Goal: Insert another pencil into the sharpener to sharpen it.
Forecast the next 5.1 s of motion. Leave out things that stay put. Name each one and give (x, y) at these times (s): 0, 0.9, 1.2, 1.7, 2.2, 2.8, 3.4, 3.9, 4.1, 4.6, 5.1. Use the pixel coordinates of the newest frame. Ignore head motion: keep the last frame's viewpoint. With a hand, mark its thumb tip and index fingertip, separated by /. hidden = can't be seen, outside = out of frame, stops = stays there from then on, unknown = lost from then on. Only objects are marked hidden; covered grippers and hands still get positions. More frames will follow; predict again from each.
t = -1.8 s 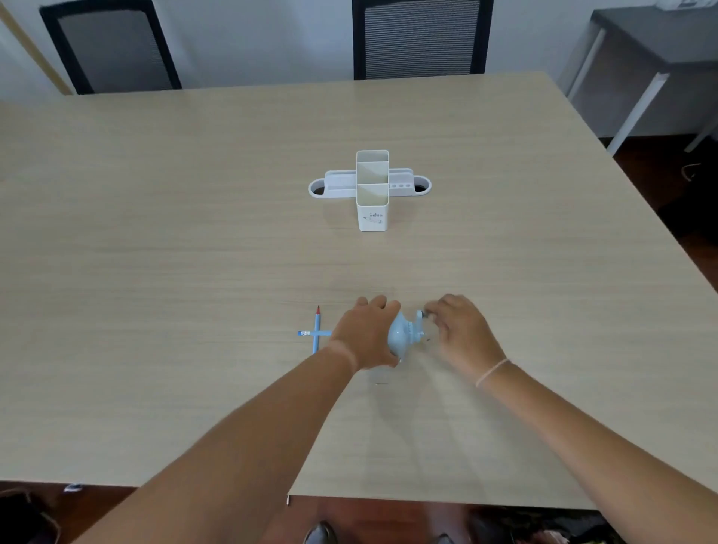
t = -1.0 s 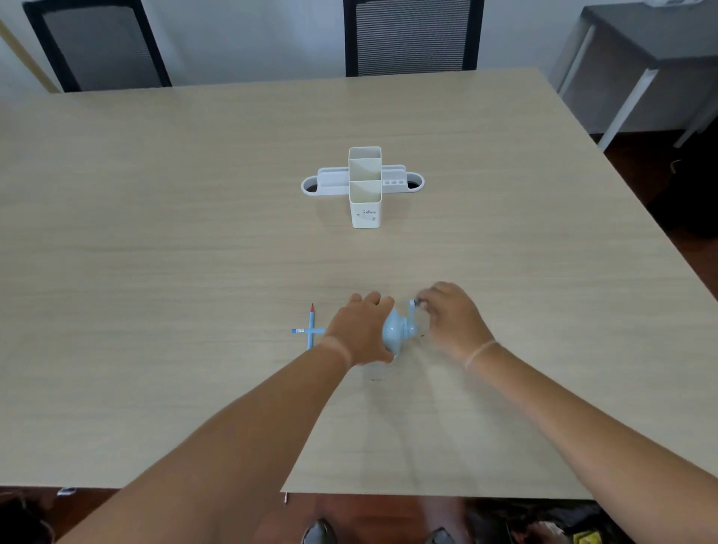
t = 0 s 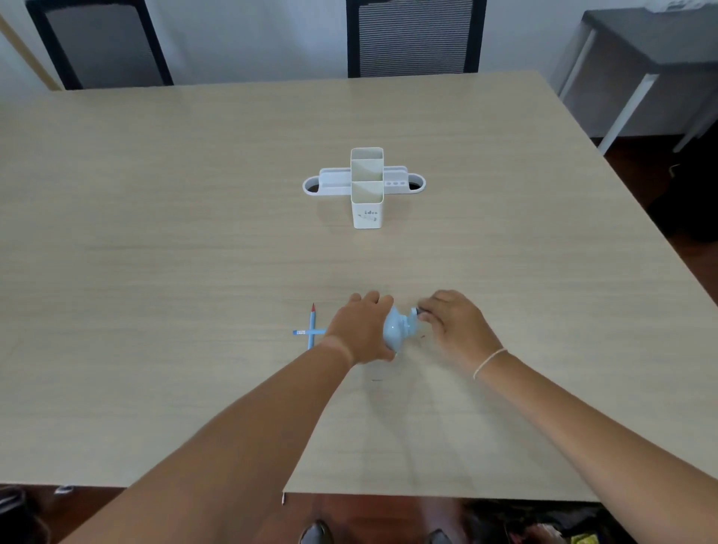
light blue crank pencil sharpener: (390, 331) (388, 332) (390, 332) (390, 331) (390, 332) (388, 333) (367, 340) stops
blue pencil with red tip: (320, 332) (320, 332) (320, 332) (320, 332) (320, 332) (320, 332) (334, 334) (338, 333) (339, 333) (326, 335) (276, 332)
left hand: (390, 355)/(383, 315) (389, 355)/(382, 316) (389, 355)/(385, 314) (389, 355)/(385, 313) (390, 355)/(384, 315) (391, 360)/(387, 307) (340, 348)/(343, 313) (332, 327)/(337, 335) (334, 324)/(339, 331) (311, 328)/(315, 331) (265, 342)/(270, 355)
right hand: (427, 309)/(423, 322) (423, 325)/(418, 330) (426, 355)/(427, 368) (421, 346)/(420, 356) (429, 313)/(424, 325) (425, 307)/(417, 306) (370, 337)/(362, 301) (380, 338)/(369, 317) stops

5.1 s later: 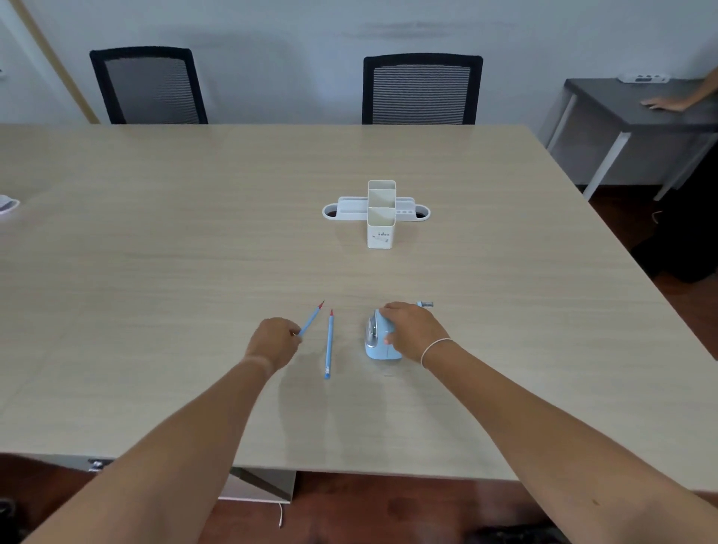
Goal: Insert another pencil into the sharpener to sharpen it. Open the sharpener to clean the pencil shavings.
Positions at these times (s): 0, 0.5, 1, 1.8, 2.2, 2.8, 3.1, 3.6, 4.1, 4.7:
light blue crank pencil sharpener: (383, 335) (383, 335) (382, 334) (391, 333) (393, 331) (395, 330) (396, 330) (397, 331) (409, 345) (409, 345)
blue pencil with red tip: (305, 326) (313, 341) (315, 343) (319, 323) stops
clear shavings drawer: hidden hidden hidden hidden hidden (411, 346) (413, 345) (430, 341) (494, 349) (679, 495)
left hand: (293, 337)/(296, 348) (307, 343)/(314, 346) (312, 342)/(314, 338) (362, 307)/(365, 296) (398, 339)/(395, 300) (391, 341)/(395, 304) (393, 341)/(396, 305) (395, 342)/(397, 305) (461, 307)/(455, 279) (627, 451)/(642, 426)
right hand: (392, 335)/(387, 320) (392, 337)/(388, 321) (390, 336)/(386, 315) (416, 327)/(412, 306) (418, 363)/(424, 338) (399, 360)/(406, 328) (402, 358)/(407, 324) (438, 359)/(436, 335) (504, 375)/(510, 338) (678, 531)/(710, 506)

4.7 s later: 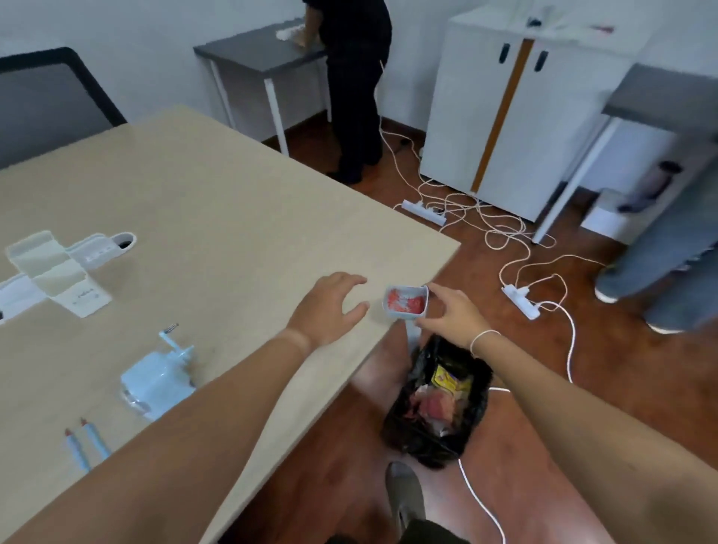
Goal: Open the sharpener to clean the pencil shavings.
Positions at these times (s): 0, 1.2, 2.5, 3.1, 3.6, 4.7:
clear shavings drawer: (406, 302) (434, 381) (435, 386) (436, 385) (440, 380) (347, 238)
left hand: (365, 305)/(364, 282) (410, 326)/(419, 318) (410, 321)/(420, 315) (409, 321)/(419, 314) (408, 319)/(418, 310) (252, 260)/(245, 225)
right hand: (417, 322)/(420, 293) (433, 388)/(445, 379) (433, 391)/(452, 379) (434, 392)/(441, 396) (439, 397)/(455, 387) (351, 266)/(359, 235)

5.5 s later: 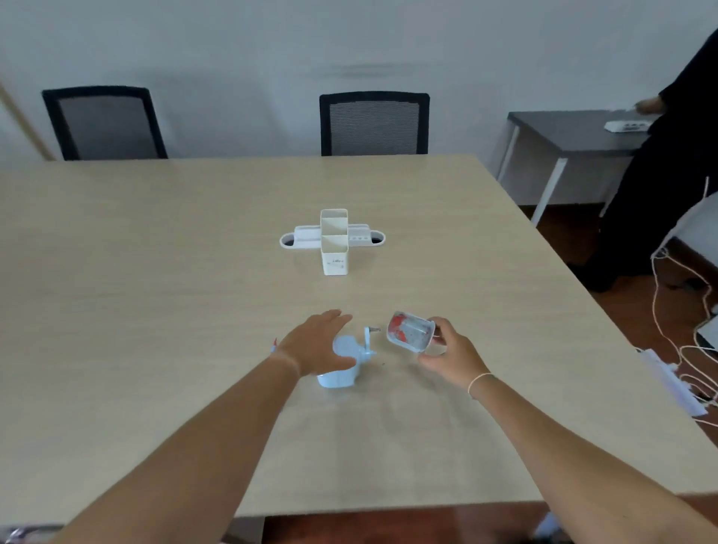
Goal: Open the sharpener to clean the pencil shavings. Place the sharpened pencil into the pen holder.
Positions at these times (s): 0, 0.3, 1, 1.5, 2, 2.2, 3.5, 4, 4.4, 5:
blue pencil with red tip: hidden (270, 356) (270, 356) (270, 356) (270, 356) (270, 356) (270, 356) (270, 356) (260, 372) (228, 344)
blue pencil with red tip: hidden hidden (284, 340) (284, 340) (284, 340) (284, 340) (284, 340) (284, 340) (274, 372) (265, 341)
clear shavings drawer: (412, 332) (401, 348) (370, 365) (366, 369) (366, 373) (367, 373) hidden hidden hidden hidden
left hand: (351, 361)/(348, 313) (346, 369)/(346, 324) (343, 366)/(346, 325) (344, 367)/(348, 327) (347, 367)/(350, 326) (347, 369)/(349, 327) (286, 349)/(283, 314) (257, 371)/(251, 363) (264, 376)/(258, 372) (233, 351)/(232, 351)
right hand: (417, 359)/(422, 329) (412, 371)/(412, 341) (381, 379)/(374, 354) (371, 384)/(366, 355) (348, 387)/(358, 365) (349, 384)/(362, 366) (359, 292)/(358, 279) (284, 344)/(279, 361) (286, 381)/(287, 381) (273, 353)/(271, 356)

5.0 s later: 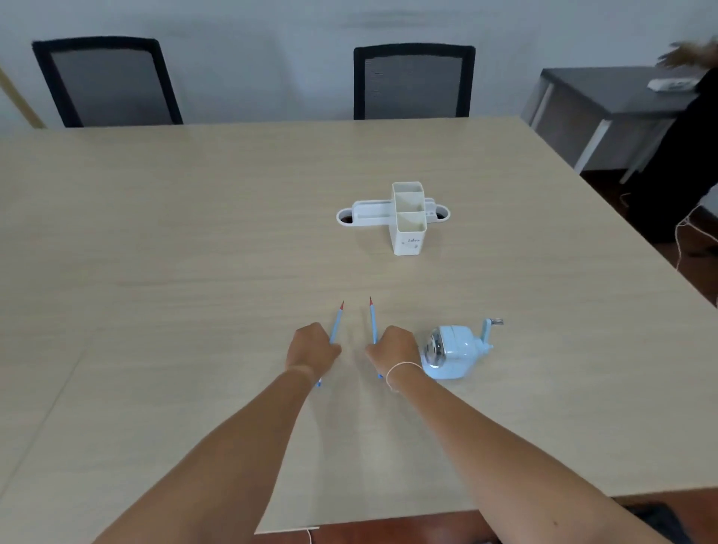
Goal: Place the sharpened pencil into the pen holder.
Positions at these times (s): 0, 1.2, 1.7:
blue pencil with red tip: (332, 341) (402, 191) (405, 213)
blue pencil with red tip: (375, 337) (430, 200) (428, 210)
left hand: (331, 346)/(328, 347) (397, 202)/(398, 199) (396, 217)/(397, 217)
right hand: (378, 348)/(376, 352) (429, 213)/(426, 217) (423, 223)/(427, 226)

